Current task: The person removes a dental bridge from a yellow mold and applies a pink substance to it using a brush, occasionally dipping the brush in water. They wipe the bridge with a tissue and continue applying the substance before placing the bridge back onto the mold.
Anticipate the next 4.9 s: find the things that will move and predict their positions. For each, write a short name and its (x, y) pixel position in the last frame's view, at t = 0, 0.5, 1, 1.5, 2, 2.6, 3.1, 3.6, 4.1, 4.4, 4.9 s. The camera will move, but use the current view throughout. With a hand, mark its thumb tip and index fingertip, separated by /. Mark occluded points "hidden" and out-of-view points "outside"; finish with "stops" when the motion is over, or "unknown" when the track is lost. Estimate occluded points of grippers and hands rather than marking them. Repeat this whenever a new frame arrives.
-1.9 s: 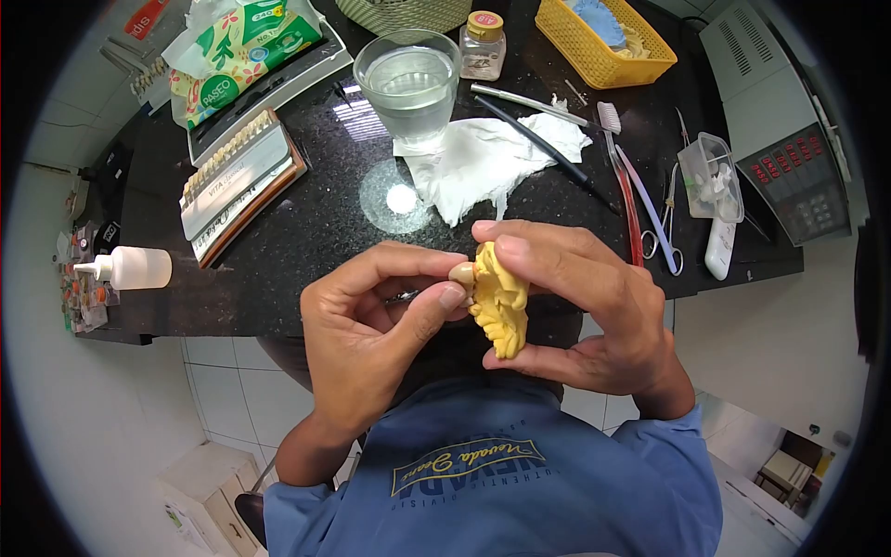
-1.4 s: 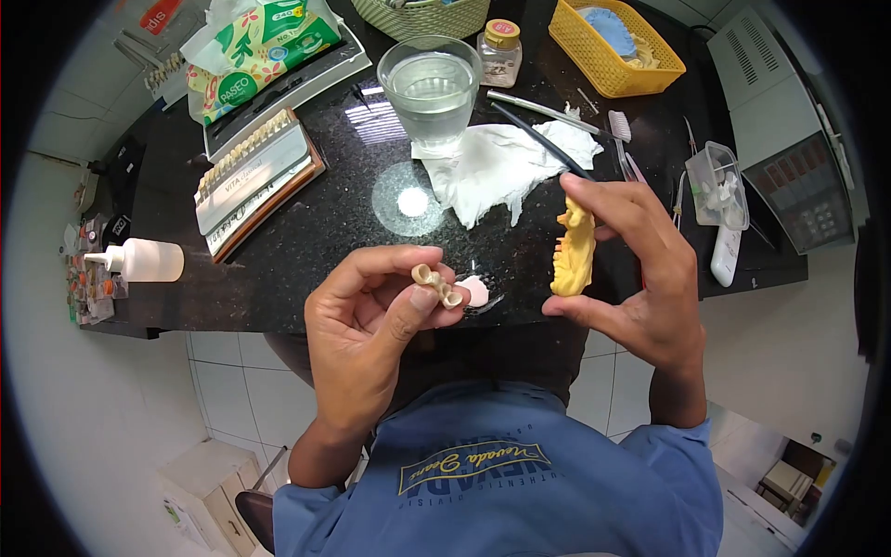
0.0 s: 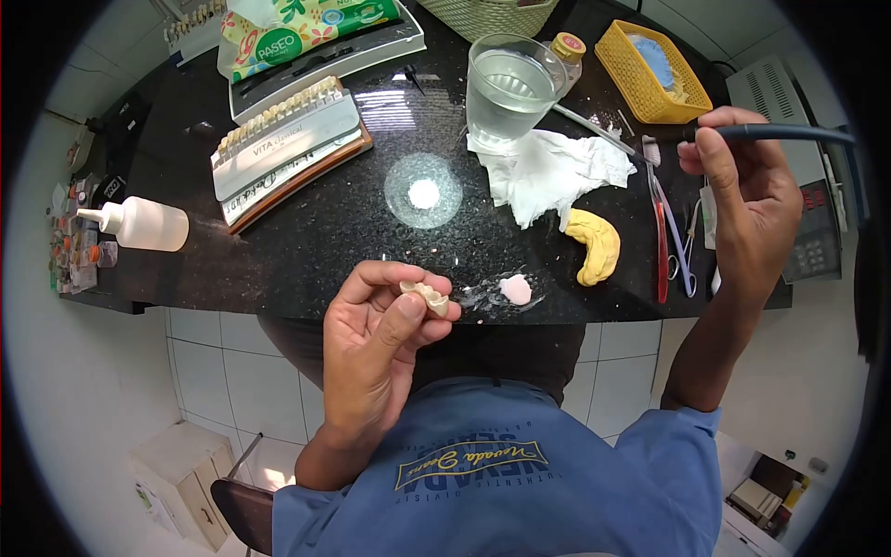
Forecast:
ivory dental bridge: (426, 297) (419, 325) (413, 320) (422, 317) (423, 319) (435, 326) (485, 353) (495, 350) stops
dark blue fine-tipped brush: (759, 132) (717, 72) (689, 268) (529, 349) (522, 353) (600, 270) (607, 329) (602, 323) (600, 322) (598, 322) (579, 335)
left hand: (409, 296)/(411, 270) (405, 329)/(400, 304) (403, 326)/(393, 303) (408, 329)/(395, 308) (411, 332)/(397, 311) (425, 328)/(414, 304) (463, 344)/(479, 319) (477, 336)/(493, 323) (472, 338)/(493, 324) (473, 337)/(493, 325) (480, 333)/(494, 325)
right hand: (701, 131)/(701, 118) (626, 80)/(626, 69) (645, 253)/(652, 236) (500, 354)/(516, 339) (496, 364)/(511, 348) (575, 247)/(576, 226) (579, 321)/(591, 306) (570, 324)/(587, 314) (572, 327)/(583, 312) (571, 326)/(582, 315) (573, 362)/(584, 345)

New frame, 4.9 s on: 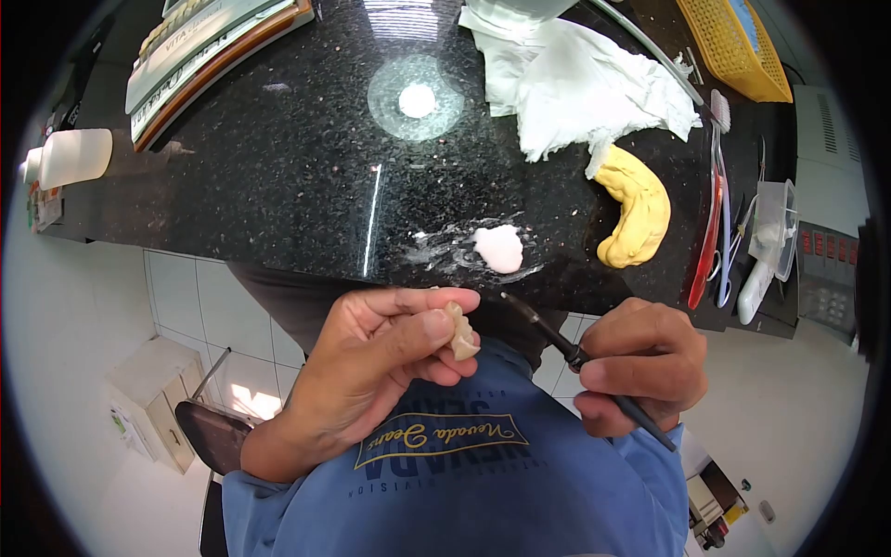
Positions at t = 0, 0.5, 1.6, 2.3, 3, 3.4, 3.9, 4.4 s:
dark blue fine-tipped brush: (588, 366) (589, 385) (584, 387) (587, 386) (586, 385) (586, 386) (614, 340) (616, 342)
right hand: (564, 380)/(588, 370) (562, 389)/(590, 381) (555, 393)/(581, 380) (560, 391)/(585, 381) (558, 394)/(585, 382) (564, 395)/(588, 380) (581, 330)/(605, 309) (582, 328)/(604, 314)

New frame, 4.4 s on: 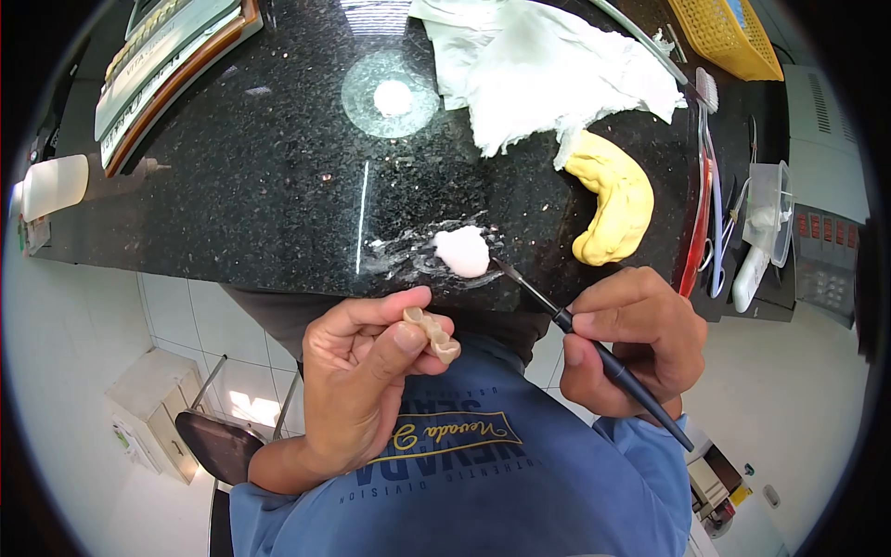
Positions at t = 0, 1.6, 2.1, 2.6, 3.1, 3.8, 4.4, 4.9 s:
dark blue fine-tipped brush: (594, 347) (565, 392) (564, 392) (564, 393) (564, 395) (571, 389) (587, 378) (578, 389)
right hand: (558, 332)/(579, 318) (544, 402)/(561, 387) (543, 403)/(560, 389) (542, 404)/(562, 389) (541, 406)/(560, 390) (555, 406)/(573, 391) (553, 385)/(582, 365) (539, 397)/(559, 377)

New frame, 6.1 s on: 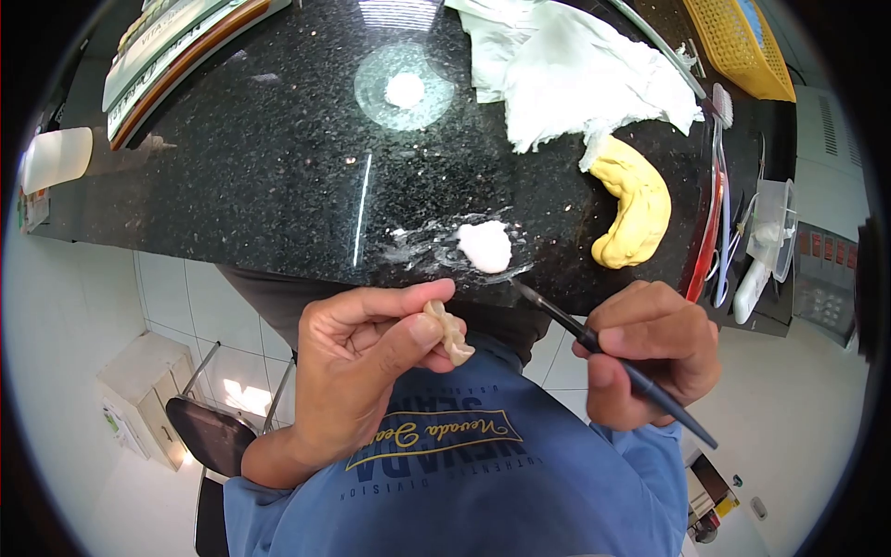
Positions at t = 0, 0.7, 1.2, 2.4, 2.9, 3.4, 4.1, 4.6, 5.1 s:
ivory dental bridge: (450, 333) (448, 334) (447, 334) (448, 333) (446, 336) (444, 338) (338, 326) (349, 354) (350, 355)
dark blue fine-tipped brush: (615, 359) (612, 362) (609, 363) (580, 395) (579, 396) (738, 351) (660, 111) (654, 101) (768, 281)
torn white tissue piece: (575, 84) (575, 84) (575, 84) (575, 84) (575, 84) (575, 84) (563, 80) (572, 86) (551, 107)
right hand: (575, 353)/(610, 335) (568, 339)/(591, 325) (564, 342)/(591, 327) (553, 402)/(572, 390) (552, 402)/(572, 393) (691, 448)/(707, 379) (595, 80)/(609, 35) (595, 75)/(608, 48) (668, 169)/(693, 136)

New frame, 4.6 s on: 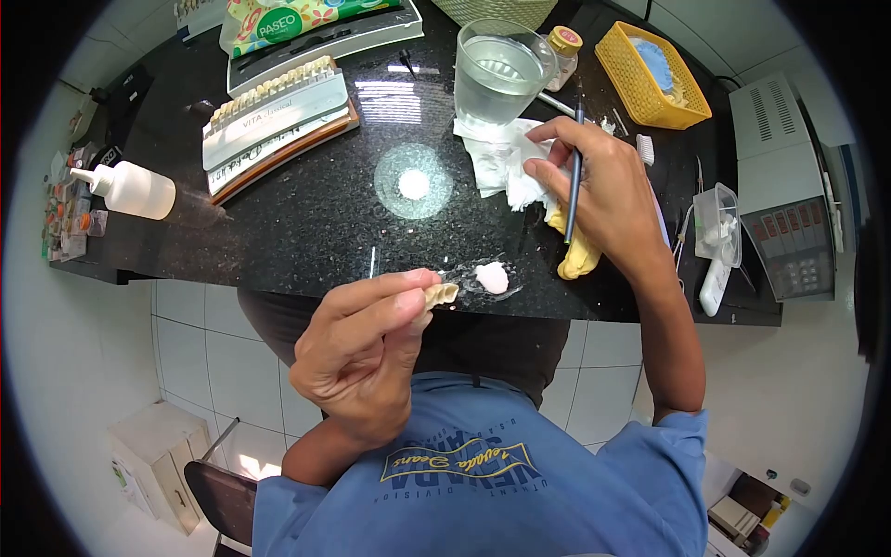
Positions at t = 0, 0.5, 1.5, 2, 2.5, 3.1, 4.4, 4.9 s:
dark blue fine-tipped brush: (576, 170) (632, 234) (575, 311) (695, 222) (562, 289) (552, 277) (543, 278) (543, 279)
torn white tissue piece: (530, 173) (513, 191) (447, 274) (607, 180) (597, 191) stops
left hand: (419, 317)/(414, 296) (425, 314)/(407, 283) (447, 322)/(421, 299) (413, 281)/(417, 254) (424, 285)/(415, 259) (427, 289)/(419, 270) stops
right hand: (539, 165)/(546, 145) (562, 204)/(568, 186) (497, 305)/(496, 275) (686, 167)/(683, 137) (512, 322)/(517, 281) (480, 291)/(492, 273) stops

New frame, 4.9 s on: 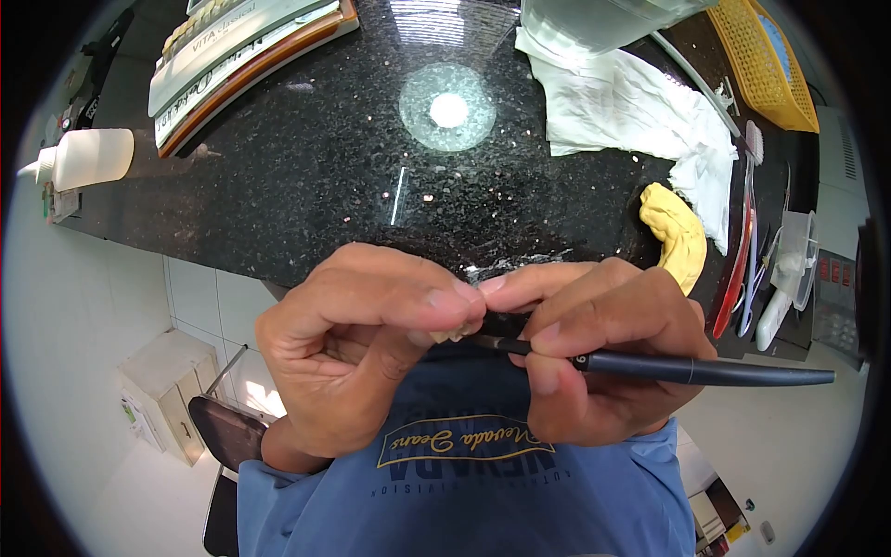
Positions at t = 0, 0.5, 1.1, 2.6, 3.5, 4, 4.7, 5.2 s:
ivory dental bridge: (452, 334) (453, 334) (429, 318) (397, 297) hidden hidden hidden hidden
dark blue fine-tipped brush: (645, 366) (646, 369) hidden (685, 417) (641, 362) stops
left hand: (450, 338)/(434, 299) (450, 337)/(433, 304) (413, 314)/(395, 274) (374, 300)/(347, 262) (450, 320)/(434, 336) (452, 326)/(443, 337) (457, 333)/(452, 329) (459, 338)/(452, 329)

